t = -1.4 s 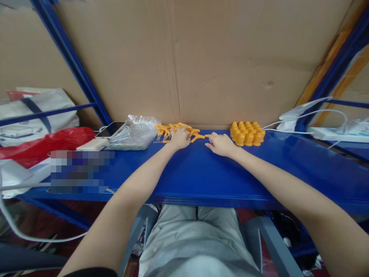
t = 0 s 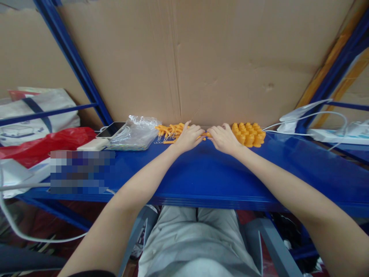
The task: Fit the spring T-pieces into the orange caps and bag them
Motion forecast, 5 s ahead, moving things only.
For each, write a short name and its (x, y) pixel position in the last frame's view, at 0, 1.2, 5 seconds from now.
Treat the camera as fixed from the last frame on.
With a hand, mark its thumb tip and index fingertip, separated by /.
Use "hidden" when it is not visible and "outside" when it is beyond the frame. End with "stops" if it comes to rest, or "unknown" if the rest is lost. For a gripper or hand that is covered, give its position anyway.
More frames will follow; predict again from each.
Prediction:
orange T-piece with metal spiral: (203, 135) (201, 138) (187, 126)
orange bell-shaped cap: (209, 135) (211, 135) (266, 144)
left hand: (202, 135)/(205, 135) (206, 133)/(209, 140) (184, 134)/(190, 132)
right hand: (209, 136)/(207, 133) (212, 132)/(208, 133) (263, 141)/(265, 142)

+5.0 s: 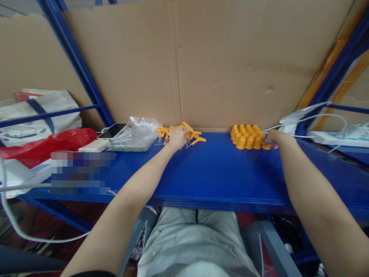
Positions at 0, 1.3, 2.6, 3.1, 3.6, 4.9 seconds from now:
orange T-piece with metal spiral: (187, 128) (195, 131) (202, 136) (202, 137) (202, 137) (200, 135)
orange bell-shaped cap: (266, 145) (264, 119) (215, 136) (215, 137) (216, 137) (212, 135)
left hand: (184, 135)/(191, 134) (193, 132)/(193, 132) (198, 136)/(202, 135) (198, 138)/(200, 139) (199, 137)/(201, 138) (199, 136)/(196, 137)
right hand: (263, 143)/(265, 144) (261, 121)/(268, 115) (215, 138)/(216, 134) (216, 139)/(215, 135) (215, 139)/(211, 135) (212, 129)/(217, 137)

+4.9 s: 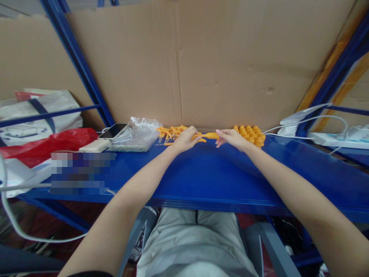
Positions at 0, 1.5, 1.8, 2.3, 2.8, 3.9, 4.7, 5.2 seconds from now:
right hand: (213, 130)/(217, 138) (214, 129)/(217, 140) (215, 129)/(215, 138) (214, 136)/(218, 135) (213, 132)/(218, 138) (219, 131)/(220, 139) (211, 136)/(214, 141) (213, 144)/(207, 137)

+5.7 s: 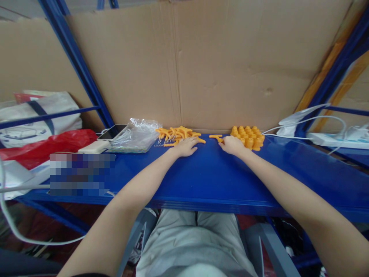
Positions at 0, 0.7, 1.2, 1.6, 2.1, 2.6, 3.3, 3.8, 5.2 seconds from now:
orange T-piece with metal spiral: (216, 136) (223, 134) (223, 134) (223, 134) (223, 134) (223, 134) hidden hidden hidden
orange bell-shaped cap: (221, 141) (226, 138) (227, 138) (228, 139) (230, 139) hidden hidden hidden hidden
orange T-piece with metal spiral: (200, 141) (200, 142) (202, 144) (202, 145) (200, 147) (201, 148) (200, 145) (200, 145) (200, 139)
orange bell-shaped cap: (241, 143) (241, 143) (241, 143) (241, 143) (241, 147) (226, 144) (218, 140) (216, 140) (213, 137)
left hand: (196, 148)/(200, 143) (194, 145)/(197, 147) (201, 148)/(200, 151) (202, 149)/(201, 151) (196, 146)/(202, 148) (195, 147)/(202, 145) (196, 146)/(197, 145) (196, 147)/(196, 146) (195, 141)/(197, 137)
right hand: (220, 143)/(222, 144) (220, 140)/(219, 141) (225, 139)/(222, 140) (226, 139)/(223, 140) (238, 138)/(236, 132) (225, 140)/(226, 135) (221, 140)/(217, 138) (217, 142)/(212, 137) (215, 141)/(212, 132)

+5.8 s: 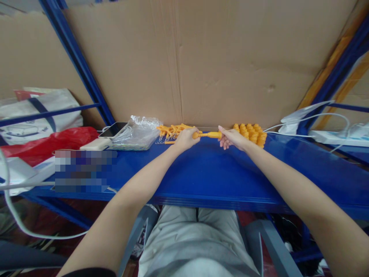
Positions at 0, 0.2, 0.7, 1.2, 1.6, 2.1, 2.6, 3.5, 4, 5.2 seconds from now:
orange T-piece with metal spiral: (201, 135) (200, 134) (200, 135) (200, 134) (200, 135) (200, 134) (218, 127) (222, 130) stops
orange bell-shaped cap: (214, 135) (214, 134) (214, 135) (213, 134) (213, 134) (213, 134) (224, 132) (224, 137) stops
left hand: (197, 137)/(198, 134) (199, 136)/(198, 134) (201, 136)/(198, 133) (200, 136)/(197, 134) (200, 136)/(197, 134) (201, 136)/(198, 130) (194, 138)/(196, 138) (194, 140)/(195, 143) stops
right hand: (216, 124)/(217, 138) (215, 129)/(215, 135) (216, 133)/(218, 136) (215, 126)/(216, 137) (215, 135)/(214, 134) (214, 133)/(215, 133) (226, 131)/(223, 130) (227, 137)/(228, 136) (227, 134)/(227, 135) (234, 134)/(230, 135)

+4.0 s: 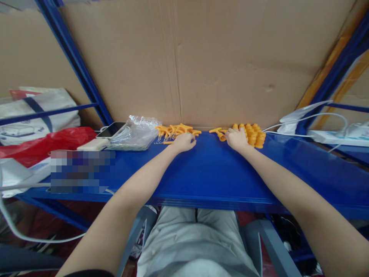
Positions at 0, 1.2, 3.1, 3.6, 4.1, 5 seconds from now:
orange T-piece with metal spiral: hidden hidden (186, 126) (197, 146) (199, 143) (200, 140)
orange bell-shaped cap: hidden hidden hidden hidden (234, 146) (219, 138)
left hand: (193, 141)/(193, 143) (193, 140)/(193, 142) (185, 127)/(190, 125) (200, 130)/(199, 134) (201, 144)/(200, 142) (197, 141)/(198, 140)

